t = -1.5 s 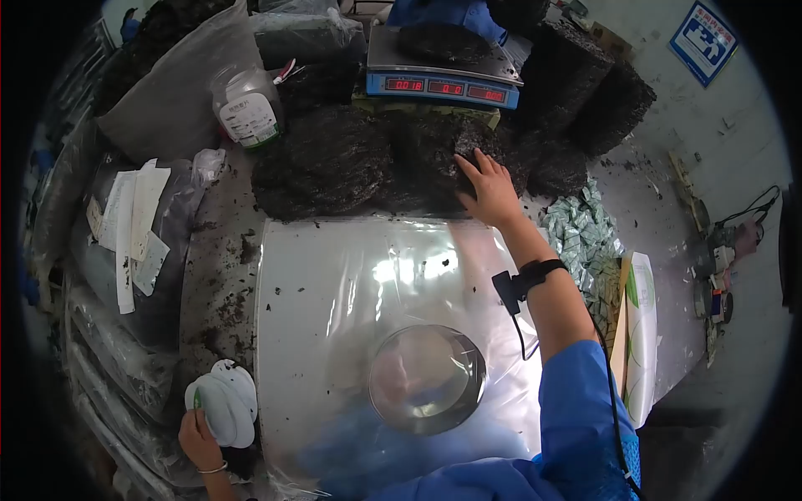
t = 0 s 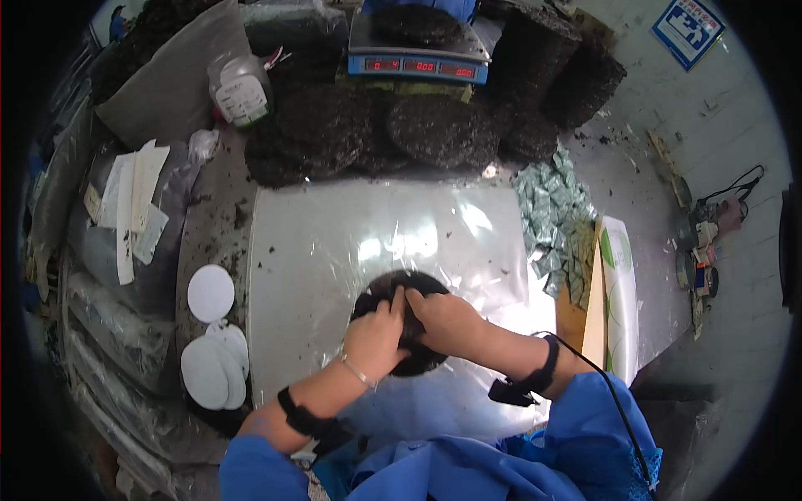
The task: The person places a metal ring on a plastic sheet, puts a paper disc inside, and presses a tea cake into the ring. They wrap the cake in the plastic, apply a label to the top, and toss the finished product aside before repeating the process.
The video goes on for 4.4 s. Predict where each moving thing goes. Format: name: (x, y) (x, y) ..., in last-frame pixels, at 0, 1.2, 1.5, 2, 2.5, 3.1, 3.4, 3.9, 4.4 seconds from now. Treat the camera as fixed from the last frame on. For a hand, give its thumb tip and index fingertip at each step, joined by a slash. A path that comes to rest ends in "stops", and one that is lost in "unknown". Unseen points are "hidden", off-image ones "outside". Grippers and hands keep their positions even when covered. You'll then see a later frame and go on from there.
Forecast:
dark round tea cake: (441, 130) (407, 324) (403, 316) (405, 312) (414, 327) (416, 343) (412, 341) (410, 349) (412, 348)
clear plastic sheet: (401, 313) (401, 313) (401, 313) (401, 313) (401, 313) (404, 312) (414, 300) (393, 331) (410, 346)
left hand: (404, 348)/(401, 291) (429, 340)/(445, 301) (402, 325)/(427, 294) (423, 343)/(430, 305) (426, 360)/(438, 325) (421, 397)/(409, 365) (423, 342)/(417, 330) (378, 388)/(356, 367) (403, 355)/(413, 342)
right hand: (419, 323)/(409, 281) (439, 383)/(445, 350) (415, 368)/(423, 350) (473, 379)/(491, 358) (466, 422)/(455, 417) (412, 386)/(424, 369) (475, 341)/(480, 328) (404, 350)/(403, 326) (415, 357)/(419, 333)

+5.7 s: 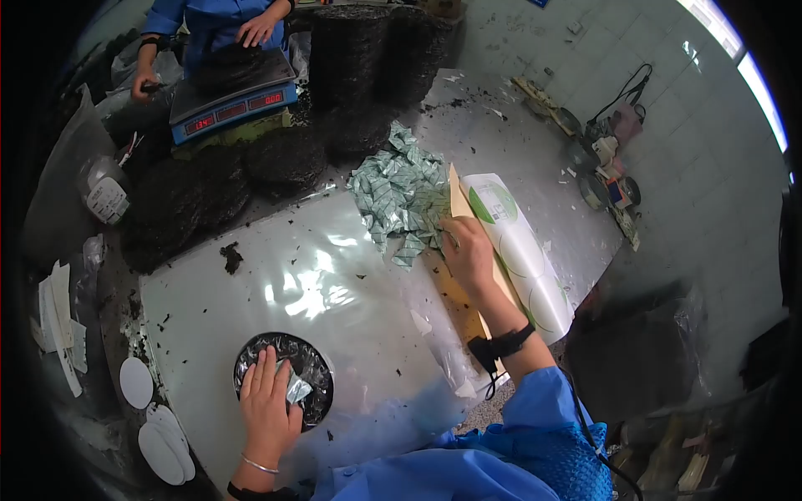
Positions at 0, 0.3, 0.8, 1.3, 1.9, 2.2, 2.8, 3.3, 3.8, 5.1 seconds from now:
metal ring mold: (284, 382) (284, 382) (284, 382) (284, 382) (284, 382) (297, 388) (498, 458) (520, 425) (271, 363) (271, 363)
dark round tea cake: (284, 382) (284, 382) (284, 382) (284, 382) (284, 382) (287, 401) (590, 467) (590, 467) hidden hidden
clear plastic sheet: (284, 382) (284, 382) (284, 382) (284, 382) (284, 382) (287, 401) (590, 467) (590, 467) hidden hidden
clear plastic sheet: hidden hidden hidden hidden hidden hidden (323, 421) (364, 384) (275, 385) (283, 356)
round paper disc: (135, 382) (135, 382) (135, 382) (135, 382) (135, 382) (135, 382) (135, 382) (135, 382) (135, 382) (101, 361)
round green and white label: (493, 200) (492, 200) (498, 204) (265, 387) (250, 404) (276, 416) hidden hidden hidden hidden
left hand: (298, 400)/(284, 364) (315, 408)/(283, 367) (298, 394)/(282, 361) (300, 399)/(292, 371) (248, 435)/(230, 403) (248, 369)/(260, 351) (454, 443)/(455, 423) (320, 379)/(330, 386) (365, 402)/(383, 390) (119, 391)/(115, 377)
right hand: (444, 245)/(441, 230) (481, 217)/(481, 205) (522, 202)/(525, 209) (321, 411)/(301, 371) (263, 402)/(236, 372) (299, 438)/(270, 416) (428, 466)/(429, 461) (502, 412)/(474, 433) (345, 473)/(329, 464) (279, 196)/(256, 163)

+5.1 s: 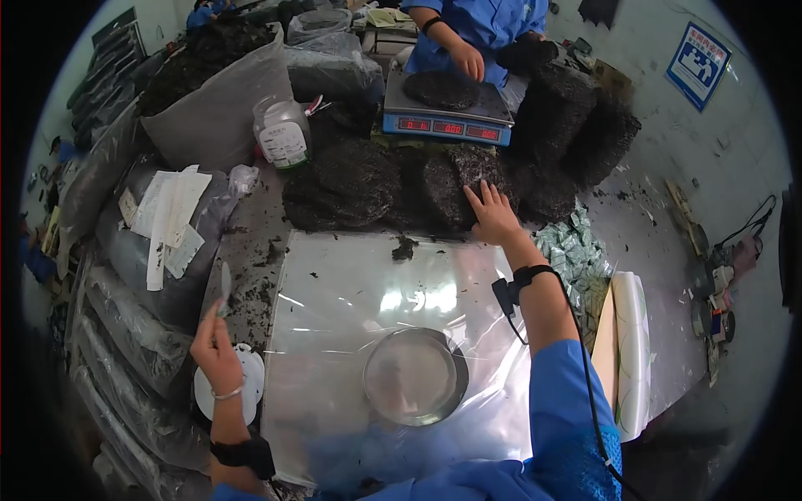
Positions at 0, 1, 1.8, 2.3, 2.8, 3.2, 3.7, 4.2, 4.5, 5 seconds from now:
dark round tea cake: (465, 185) (420, 379) (415, 368) (415, 368) (415, 368) (415, 368) hidden hidden hidden hidden
dark round tea cake: hidden (470, 193) (470, 193) (465, 176) (462, 184) (447, 258) (416, 365) (416, 362) (412, 361) (415, 356)
left hand: (229, 325)/(231, 309) (412, 420)/(410, 343) (392, 349)/(411, 326) (387, 352)/(407, 324) (392, 352)/(407, 324) (287, 353)/(311, 306) (436, 383)/(455, 347) (434, 384)/(442, 344) (431, 383)/(435, 345) (438, 382)/(429, 352)
right hand: (473, 227)/(463, 188) (449, 420)/(436, 370) (427, 387)/(415, 339) (470, 212)/(458, 184) (459, 215)/(446, 190) (482, 323)/(456, 307) (434, 432)/(419, 402) (457, 354)/(459, 334) (438, 352)/(439, 346) (485, 403)/(515, 380)

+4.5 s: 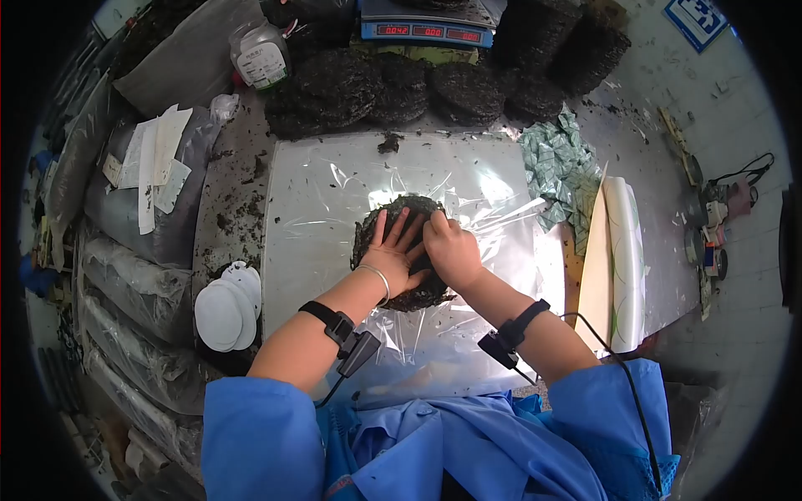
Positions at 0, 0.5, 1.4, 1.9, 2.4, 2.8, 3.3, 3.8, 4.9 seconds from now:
dark round tea cake: (405, 253) (408, 248) (410, 252) (408, 261) (419, 266) (412, 267) stops
clear plastic sheet: (405, 263) (405, 263) (405, 239) (385, 232) (421, 254) (412, 267) stops
small green sachet: hidden hidden hidden hidden hidden hidden (557, 216) hidden (413, 271)
left hand: (426, 275)/(427, 236) (432, 273)/(422, 245) (414, 316)/(400, 291) (426, 268)/(416, 266) (409, 263)/(417, 249) (409, 273)/(416, 253) (418, 284)/(428, 246) (413, 285)/(424, 251) (408, 284)/(418, 252)
right hand: (430, 239)/(431, 233) (481, 288)/(510, 263) (404, 312)/(412, 282) (426, 251)/(419, 235) (415, 288)/(413, 263) (418, 272)/(419, 237) (548, 232)/(549, 216) (440, 297)/(432, 277) (624, 318)/(625, 317)

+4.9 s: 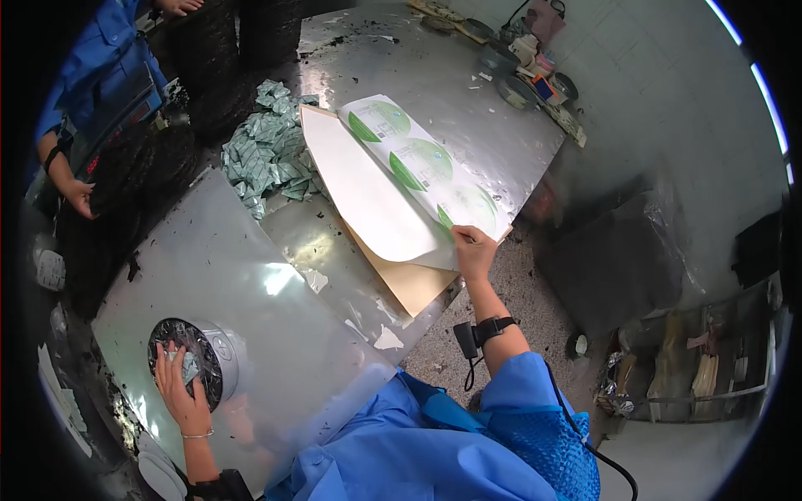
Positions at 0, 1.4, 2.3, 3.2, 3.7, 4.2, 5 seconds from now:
metal ring mold: (200, 362) (203, 369) (449, 426) (182, 352) stops
dark round tea cake: (186, 364) (162, 395) (602, 340) hidden hidden hidden hidden
dark round tea cake: hidden hidden hidden (117, 189) (117, 189) (129, 201) (161, 370)
clear plastic sheet: (186, 364) (162, 395) (602, 340) hidden hidden hidden hidden
clear plastic sheet: hidden hidden (256, 324) (220, 330) (233, 335) stops
round green and white label: (466, 210) (185, 377) hidden hidden hidden hidden hidden
left hand: (195, 381)/(180, 351) (149, 360)/(157, 343) (369, 357)/(351, 351) (288, 431)/(276, 412) (162, 472)/(167, 478) (162, 479)/(169, 481) (146, 407)/(130, 389)
right hand: (460, 227)/(460, 224) (206, 414)/(173, 397) (471, 392)/(420, 401) (261, 436)/(253, 429) (127, 217)/(129, 203) (161, 168)/(127, 166) (216, 377)/(167, 374)

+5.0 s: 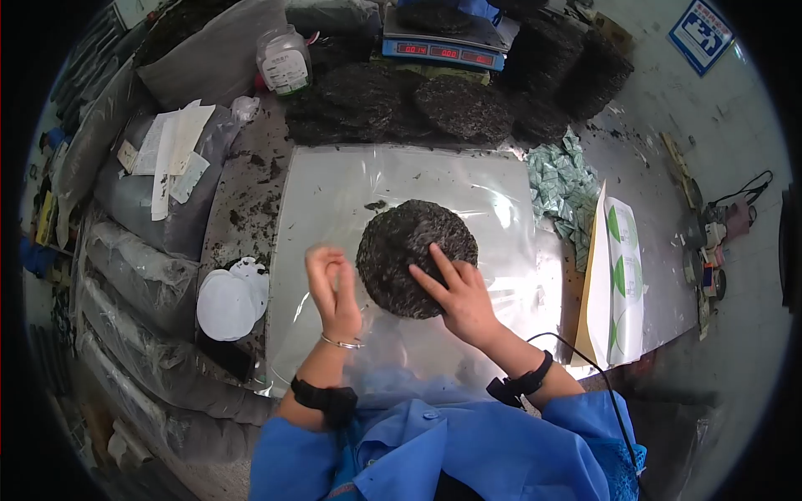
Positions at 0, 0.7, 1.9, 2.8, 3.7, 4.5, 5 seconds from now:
dark round tea cake: (462, 109) (462, 109) (431, 253) (428, 261) (430, 257) (426, 274) (431, 269)
clear plastic sheet: (407, 276) (407, 276) (407, 276) (407, 276) (410, 243) (420, 253) (429, 273)
dark tea scrap: hidden hidden hidden (400, 323) (349, 379) hidden hidden
left hand: (375, 271)/(362, 242) (404, 284)/(413, 231) (446, 270)/(463, 230) (450, 280)/(450, 251) (413, 421)/(418, 393) (439, 288)/(436, 284) (421, 277)/(423, 272)
right hand: (448, 302)/(418, 266) (434, 288)/(427, 242) (449, 317)/(423, 286) (467, 299)/(473, 280) (413, 309)/(418, 274) (437, 271)/(425, 257) (430, 286)/(432, 271)

